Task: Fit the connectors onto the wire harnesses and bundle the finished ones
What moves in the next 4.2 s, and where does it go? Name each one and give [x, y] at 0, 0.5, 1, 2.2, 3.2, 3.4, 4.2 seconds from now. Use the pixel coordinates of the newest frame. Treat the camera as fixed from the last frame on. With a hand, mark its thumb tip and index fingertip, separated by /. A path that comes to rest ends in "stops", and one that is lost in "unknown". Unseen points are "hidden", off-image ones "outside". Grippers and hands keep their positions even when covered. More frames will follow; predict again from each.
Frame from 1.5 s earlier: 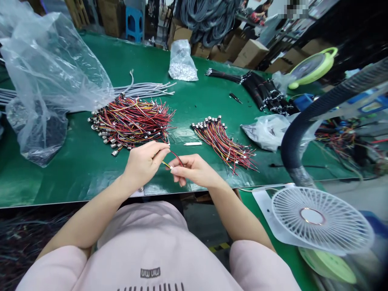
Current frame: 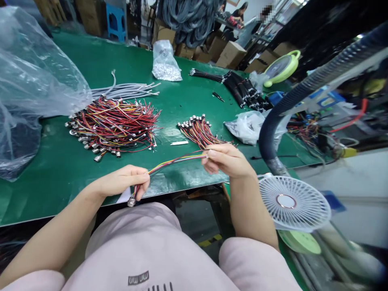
multicolored wire harness with metal connector: [165, 164] [154, 165] [148, 177] [162, 169] [151, 175] [150, 175] [148, 169]
left hand: [154, 177]/[144, 192] [152, 172]/[144, 186] [150, 168]/[152, 179] [149, 178]/[154, 175] [146, 173]/[149, 170] [146, 175]/[150, 172] [143, 165]/[144, 164]
right hand: [208, 153]/[203, 164] [187, 150]/[187, 141] [154, 177]/[160, 183] [180, 167]/[174, 169] [154, 177]/[150, 178] [157, 175]/[152, 176] [151, 176]/[147, 177]

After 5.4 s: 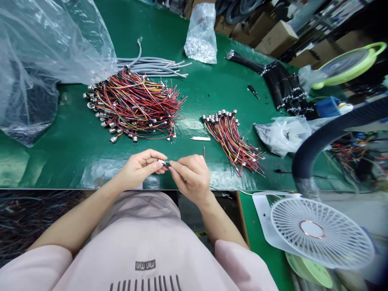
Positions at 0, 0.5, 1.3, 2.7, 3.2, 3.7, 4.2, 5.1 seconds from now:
right hand: [173, 166]/[170, 166] [173, 167]/[172, 168] [170, 167]/[169, 169] [172, 166]/[169, 166] [176, 167]/[173, 169] [175, 170]/[176, 173] [173, 168]/[173, 174] [175, 168]/[171, 165]

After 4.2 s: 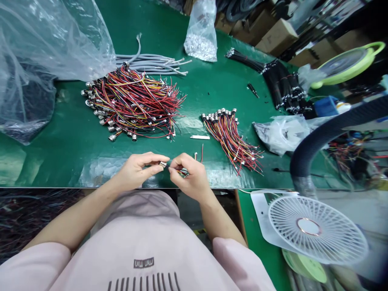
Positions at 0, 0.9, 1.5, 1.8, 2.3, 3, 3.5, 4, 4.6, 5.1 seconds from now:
multicolored wire harness with metal connector: [171, 167] [172, 163] [180, 162] [180, 162] [177, 162] [173, 163] [178, 165] [176, 165] [173, 163] [171, 163]
left hand: [162, 166]/[169, 161] [162, 164]/[166, 158] [160, 155]/[160, 152] [161, 154]/[161, 151] [162, 153]/[160, 151] [164, 157]/[164, 155] [164, 160]/[165, 157] [162, 159]/[164, 156] [164, 160]/[165, 156] [164, 161]/[166, 157]
right hand: [172, 167]/[172, 173] [175, 166]/[170, 164] [194, 158]/[188, 160] [188, 164]/[185, 166] [187, 168]/[182, 170] [179, 164]/[175, 166] [191, 165]/[183, 169] [184, 168]/[181, 169] [177, 164]/[174, 164] [177, 164]/[175, 167]

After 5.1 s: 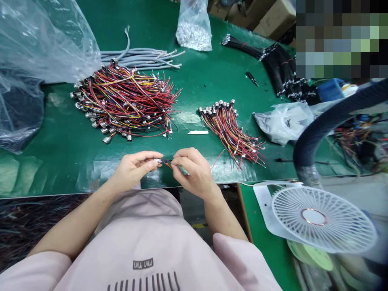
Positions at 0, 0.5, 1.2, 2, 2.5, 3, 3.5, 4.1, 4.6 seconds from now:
left hand: [160, 162]/[162, 157] [161, 162]/[163, 158] [161, 162]/[163, 157] [159, 163]/[163, 157] [159, 164]/[164, 157] [162, 162]/[163, 156] [161, 161]/[163, 157] [157, 154]/[156, 163] [155, 151]/[154, 160]
right hand: [174, 164]/[172, 167] [174, 165]/[170, 168] [171, 164]/[167, 169] [174, 163]/[171, 162] [171, 163]/[169, 167] [173, 163]/[171, 167] [170, 165]/[169, 166] [166, 165]/[163, 165] [161, 165]/[162, 169]

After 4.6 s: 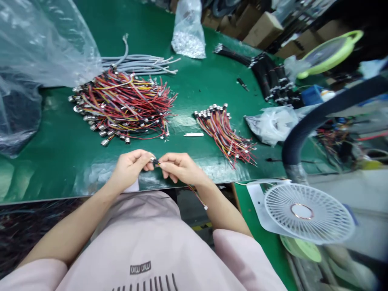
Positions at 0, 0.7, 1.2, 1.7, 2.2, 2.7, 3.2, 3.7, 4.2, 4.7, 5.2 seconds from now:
multicolored wire harness with metal connector: [161, 165] [254, 107] [219, 128] hidden hidden hidden hidden hidden hidden hidden hidden
multicolored wire harness with metal connector: hidden hidden hidden [118, 134] [135, 147] [141, 161] [157, 154] [144, 170] [147, 166] [171, 162] [164, 165]
left hand: [153, 152]/[152, 161] [152, 154]/[156, 153] [160, 168]/[163, 166] [138, 171]/[143, 167] [120, 148]/[123, 144] [128, 157]/[131, 155] [122, 160]/[124, 161] [165, 168]/[171, 163] [173, 166]/[171, 171] [147, 167]/[141, 174] [152, 169]/[147, 176]
right hand: [160, 165]/[160, 170] [250, 110]/[247, 113] [204, 128]/[204, 126] [102, 127]/[111, 123] [143, 157]/[145, 146] [146, 167]/[142, 154] [185, 151]/[177, 147] [169, 170]/[162, 166] [177, 163]/[173, 164] [204, 153]/[201, 153] [216, 150]/[211, 144]

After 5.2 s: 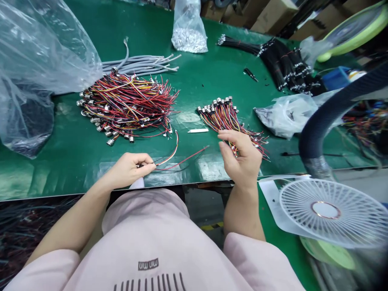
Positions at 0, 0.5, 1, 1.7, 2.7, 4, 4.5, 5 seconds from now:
multicolored wire harness with metal connector: [167, 162] [166, 166] [161, 168] [160, 165] [160, 164] [158, 169] [155, 166] [154, 164]
left hand: [155, 166]/[151, 173] [150, 160]/[154, 159] [151, 166]/[156, 161] [151, 167]/[155, 161] [149, 163]/[151, 159] [149, 168]/[152, 162] [147, 164]/[147, 157] [148, 164]/[148, 157]
right hand: [219, 145]/[214, 139] [165, 170]/[160, 168] [166, 170]/[161, 171] [164, 167]/[160, 167] [166, 166]/[160, 165] [166, 168]/[164, 174] [157, 170]/[154, 169] [158, 165]/[155, 166]

